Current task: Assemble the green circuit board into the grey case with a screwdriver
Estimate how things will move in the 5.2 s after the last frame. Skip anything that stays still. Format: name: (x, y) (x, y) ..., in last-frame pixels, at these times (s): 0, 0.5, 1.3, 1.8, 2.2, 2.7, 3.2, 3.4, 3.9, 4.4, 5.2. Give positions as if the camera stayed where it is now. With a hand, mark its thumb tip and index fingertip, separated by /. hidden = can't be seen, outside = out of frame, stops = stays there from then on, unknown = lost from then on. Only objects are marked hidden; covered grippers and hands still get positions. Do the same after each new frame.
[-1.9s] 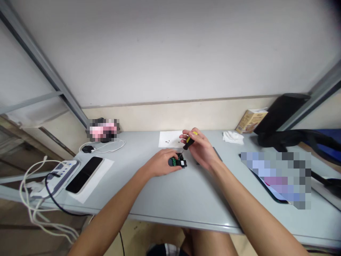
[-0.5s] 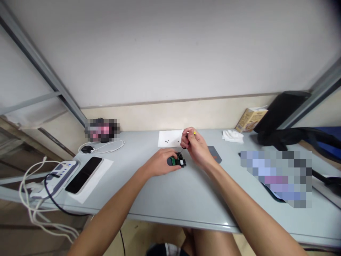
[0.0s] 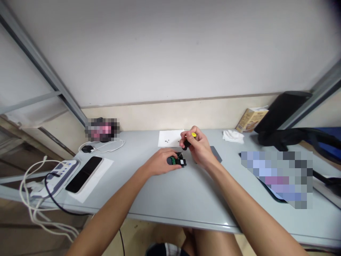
black and yellow screwdriver: (187, 144) (185, 143) (188, 142) (190, 143) (187, 141) (194, 138) (193, 138) (192, 139) (192, 140) (190, 143) (189, 147)
right hand: (187, 131)/(189, 138) (188, 132)/(187, 137) (195, 126)/(186, 132) (193, 126)/(190, 134) (187, 130)/(187, 133) (200, 124)/(199, 129) (202, 124)/(198, 129) (199, 126)/(196, 130) (195, 129)/(195, 132) (190, 131)/(192, 135) (188, 138)/(189, 140)

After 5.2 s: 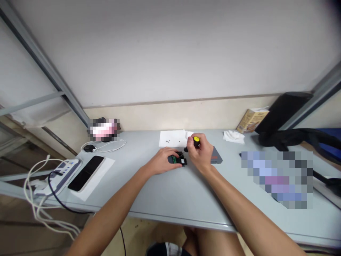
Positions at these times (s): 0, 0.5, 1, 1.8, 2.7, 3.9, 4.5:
black and yellow screwdriver: (190, 146) (189, 146) (188, 143) (187, 141) (191, 143) (187, 140) (190, 143)
right hand: (189, 138)/(190, 140) (187, 137)/(189, 140) (183, 132)/(189, 136) (195, 125)/(186, 130) (194, 126)/(193, 134) (193, 127)/(189, 128) (184, 132)/(192, 136)

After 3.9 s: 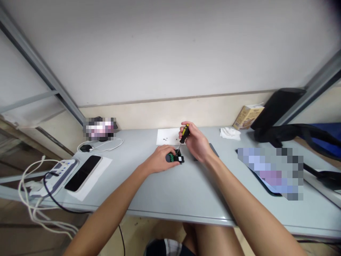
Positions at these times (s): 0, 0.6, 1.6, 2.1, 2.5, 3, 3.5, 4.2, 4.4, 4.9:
black and yellow screwdriver: (183, 138) (187, 140) (190, 133) (186, 134) (186, 134) (185, 135) (182, 134) (180, 138) (179, 138) (172, 138)
left hand: (179, 164)/(175, 158) (179, 164)/(175, 159) (168, 144)/(170, 143) (166, 143)/(168, 144) (167, 144)/(167, 144) (166, 144)/(167, 145) (165, 143)/(168, 144) (162, 147)/(168, 150) stops
right hand: (189, 124)/(185, 126) (181, 130)/(188, 134) (193, 124)/(194, 130) (191, 125)/(190, 130) (191, 125)/(190, 130) (191, 125)/(190, 132) (187, 127)/(186, 127) (183, 130)/(183, 131) (182, 131)/(182, 131) (173, 133)/(169, 131)

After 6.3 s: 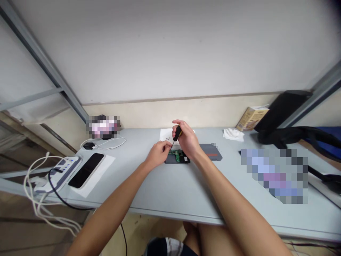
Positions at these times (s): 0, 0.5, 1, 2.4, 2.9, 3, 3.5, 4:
black and yellow screwdriver: (176, 136) (178, 136) (177, 136) (215, 152) (198, 153) (197, 154) stops
grey case cover: (208, 152) (208, 152) (208, 152) (205, 152) (184, 155) stops
left hand: (167, 147)/(172, 148) (167, 147)/(172, 148) (168, 147)/(173, 148) (169, 167)/(174, 148) (173, 167)/(175, 146) (174, 167)/(175, 146) stops
right hand: (181, 121)/(175, 125) (186, 119)/(176, 124) (181, 121)/(175, 126) (209, 158)/(200, 147) (186, 161)/(181, 151) (187, 163)/(180, 152) (184, 162)/(179, 152) (184, 162)/(179, 151)

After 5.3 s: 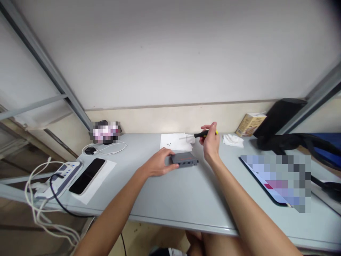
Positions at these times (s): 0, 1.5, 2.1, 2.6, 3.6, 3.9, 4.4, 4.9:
black and yellow screwdriver: (199, 135) (187, 141) (187, 142) (187, 143) (186, 136) (196, 135) (214, 137) (214, 137)
left hand: (178, 166)/(176, 156) (160, 144)/(163, 150) (167, 148)/(169, 148) (167, 148)/(169, 150) (167, 145)/(168, 146) (167, 145)/(171, 143) (180, 157)/(188, 151) (180, 156)/(188, 152)
right hand: (216, 121)/(203, 129) (190, 132)/(187, 140) (191, 132)/(188, 140) (190, 132)/(188, 140) (190, 131)/(192, 131) (204, 126)/(204, 128) (224, 124)/(223, 128) (224, 124)/(223, 128)

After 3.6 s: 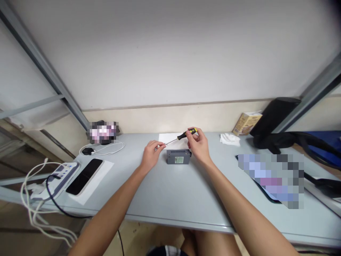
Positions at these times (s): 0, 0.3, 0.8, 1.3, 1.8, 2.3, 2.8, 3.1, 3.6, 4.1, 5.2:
black and yellow screwdriver: (183, 136) (192, 135) (209, 136) (209, 136) (209, 137) (209, 136) (206, 138) (206, 138) (206, 137) (205, 137) (196, 137)
left hand: (164, 145)/(165, 146) (164, 145)/(168, 143) (177, 157)/(185, 151) (177, 156)/(184, 151) (175, 156)/(182, 154) (174, 156)/(181, 155) (177, 156)/(182, 154) stops
right hand: (186, 131)/(188, 131) (199, 126)/(200, 128) (219, 124)/(218, 128) (219, 124)/(218, 128) (219, 124)/(218, 128) (219, 124)/(218, 128) (216, 125)/(215, 128) (217, 125)/(215, 128) (215, 125)/(215, 128) (215, 126)/(213, 129) (203, 127)/(196, 120)

